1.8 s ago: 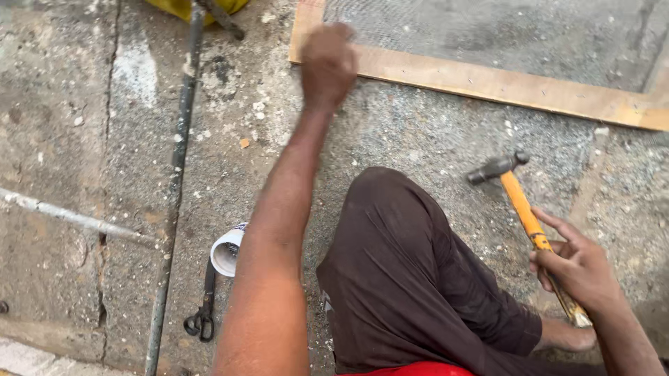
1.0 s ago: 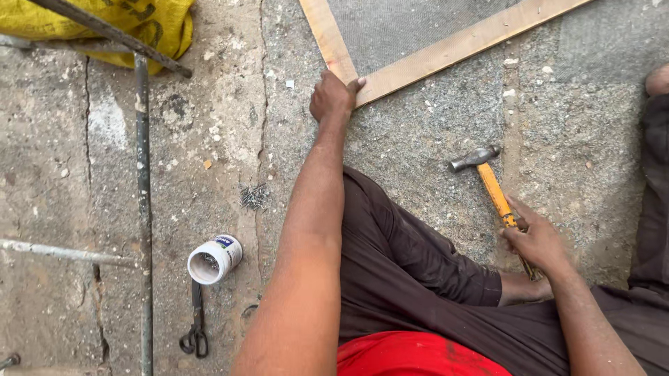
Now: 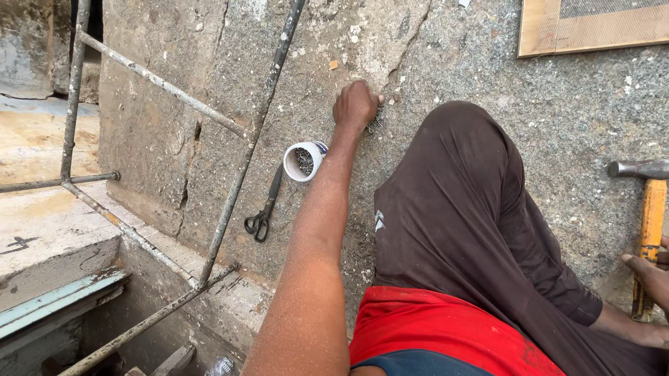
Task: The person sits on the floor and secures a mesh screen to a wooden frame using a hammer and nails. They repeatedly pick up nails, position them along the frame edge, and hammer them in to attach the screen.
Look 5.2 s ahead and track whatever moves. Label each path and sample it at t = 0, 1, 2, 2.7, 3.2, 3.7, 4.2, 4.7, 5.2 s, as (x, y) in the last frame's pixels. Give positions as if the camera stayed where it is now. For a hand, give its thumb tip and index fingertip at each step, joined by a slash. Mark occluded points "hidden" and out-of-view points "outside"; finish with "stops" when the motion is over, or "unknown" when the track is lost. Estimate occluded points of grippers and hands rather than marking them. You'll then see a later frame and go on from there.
ball-peen hammer with yellow handle: (652, 221) (633, 215) (636, 209) (642, 217) outside outside outside outside outside
small metal nail: hidden hidden hidden (631, 17) outside outside hidden hidden hidden
left hand: (377, 98)/(370, 99) (379, 87)/(369, 91) (392, 51)/(394, 52) (660, 0)/outside (666, 1)/outside (660, 4)/outside (650, 20)/outside (637, 21)/(636, 7) (631, 17)/(624, 12)
right hand: (613, 240)/(630, 242) (605, 246)/(639, 229) (608, 245)/(638, 228) (615, 248)/(639, 237) outside outside outside outside outside

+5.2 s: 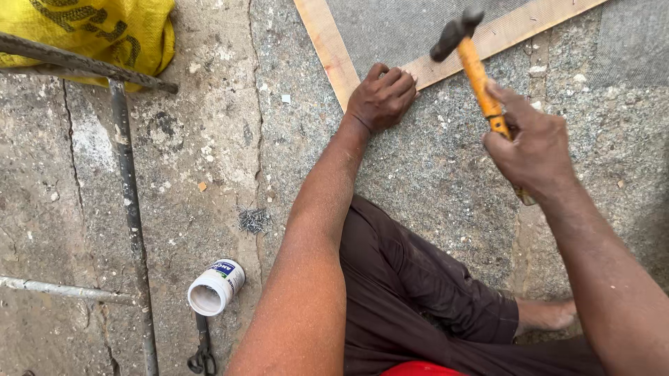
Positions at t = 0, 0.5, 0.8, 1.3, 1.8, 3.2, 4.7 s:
ball-peen hammer with yellow handle: (483, 90) (467, 97) (499, 101) (544, 266) (540, 263) (528, 265) (428, 96)
small metal nail: hidden hidden hidden hidden hidden (231, 217) (397, 71)
left hand: (417, 92)/(410, 89) (411, 94)/(401, 94) (408, 103)/(401, 101) (276, 157)/(272, 155) (238, 209)/(239, 209) (227, 217)/(232, 213) (398, 76)/(390, 46)
right hand: (498, 135)/(499, 91) (481, 137)/(479, 99) (498, 143)/(503, 102) (548, 293)/(552, 278) (517, 278)/(531, 286) (519, 282)/(530, 241) (441, 132)/(432, 85)

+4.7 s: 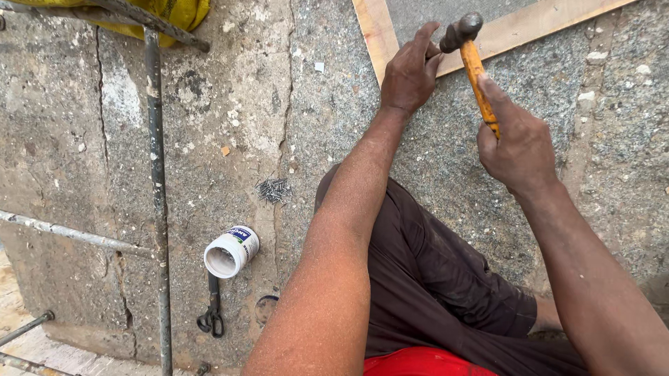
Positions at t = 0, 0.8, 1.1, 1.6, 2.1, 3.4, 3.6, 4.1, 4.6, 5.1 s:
ball-peen hammer with yellow handle: (477, 81) (472, 72) (494, 65) (493, 73) (543, 246) (550, 287) (551, 280) (550, 288) (558, 282) (454, 89)
small metal nail: hidden hidden hidden hidden hidden (257, 211) (260, 208) (374, 88) (397, 74) (411, 65)
left hand: (439, 60)/(435, 27) (414, 61)/(421, 35) (412, 65)/(418, 39) (409, 65)/(413, 40) (402, 76)/(399, 63) (253, 204)/(255, 204) (259, 204)/(254, 204) (369, 84)/(373, 77) (414, 69)/(415, 67) (413, 71)/(404, 37)
right hand: (484, 122)/(483, 70) (481, 115)/(481, 76) (504, 112)/(508, 74) (487, 108)/(487, 71) (537, 269)/(550, 229) (533, 288)/(548, 248) (534, 283)/(550, 241) (530, 288)/(546, 246) (542, 293)/(553, 249) (460, 152)/(463, 99)

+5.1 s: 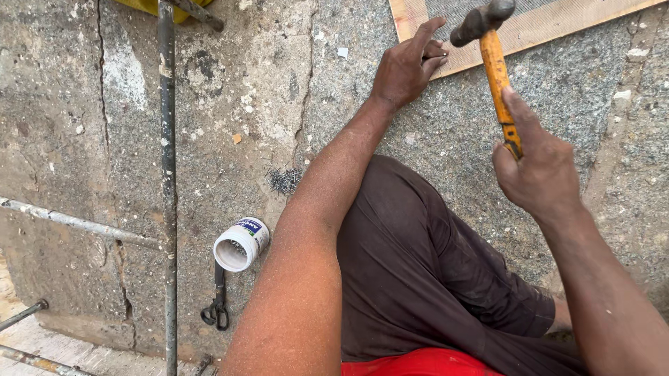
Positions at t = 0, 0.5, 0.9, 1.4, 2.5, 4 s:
ball-peen hammer with yellow handle: (499, 81) (471, 98) (474, 105) (477, 78) (476, 97) (503, 217)
small metal nail: (444, 55) (434, 63) (435, 71) (435, 62) hidden hidden
left hand: (445, 62)/(441, 26) (436, 63)/(430, 32) (435, 72)/(429, 37) (422, 93)/(415, 62) (416, 89)/(411, 59) (296, 194)/(278, 179)
right hand: (498, 147)/(509, 92) (495, 150)/(488, 101) (489, 156)/(487, 106) (489, 136)/(487, 91) (503, 135)/(486, 84) (499, 255)/(508, 227)

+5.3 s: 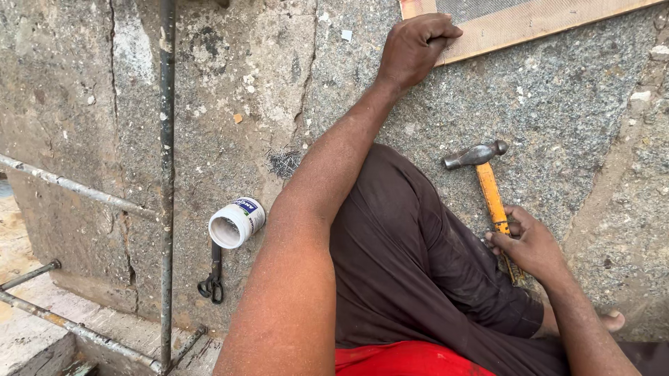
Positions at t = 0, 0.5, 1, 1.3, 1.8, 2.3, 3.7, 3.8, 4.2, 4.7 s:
ball-peen hammer with yellow handle: (492, 201) (533, 137) (496, 70) (500, 76) (499, 68) (485, 53) (541, 241) (547, 257) (529, 254) (529, 246)
small metal nail: (441, 40) (457, 37) (451, 35) (449, 40) hidden hidden hidden hidden hidden hidden
left hand: (455, 33)/(458, 31) (456, 35)/outside (452, 42)/(447, 12) (444, 44)/(444, 13) (428, 59)/(420, 54) (422, 59)/(417, 52) (331, 102)/(328, 93) (290, 141)/(294, 138) (289, 167)/(289, 167) (282, 166)/(288, 158)
right hand: (489, 238)/(498, 216) (519, 194)/(551, 144) (501, 137)/(507, 94) (510, 136)/(517, 89) (508, 120)/(517, 71) (499, 117)/(506, 66) (543, 282)/(555, 241) (547, 291)/(560, 252) (530, 292)/(550, 252) (526, 283)/(542, 248)

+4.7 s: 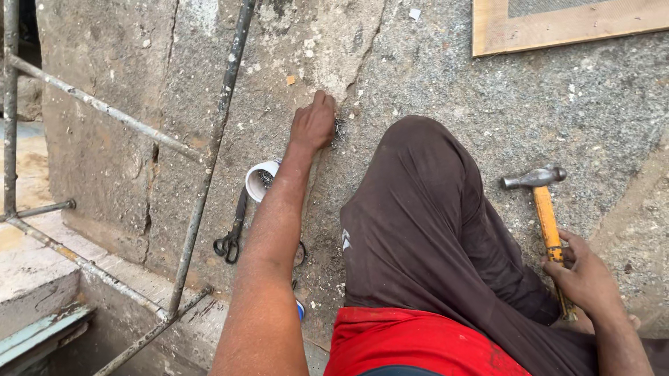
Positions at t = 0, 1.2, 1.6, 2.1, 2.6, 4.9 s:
ball-peen hammer with yellow handle: (549, 228) (546, 222) (579, 143) (537, 53) (571, 35) (576, 173)
wooden frame with mesh screen: (570, 15) (570, 15) (570, 15) (570, 15) (570, 15) outside
left hand: (320, 115)/(327, 109) (498, 22)/(500, 19) (495, 17)/outside (490, 19)/outside (491, 52)/outside outside
right hand: (542, 262)/(561, 231) (536, 257)/(541, 231) (550, 185)/(559, 154) (536, 109)/(547, 88) (549, 103)/(561, 81) (575, 152)/(587, 138)

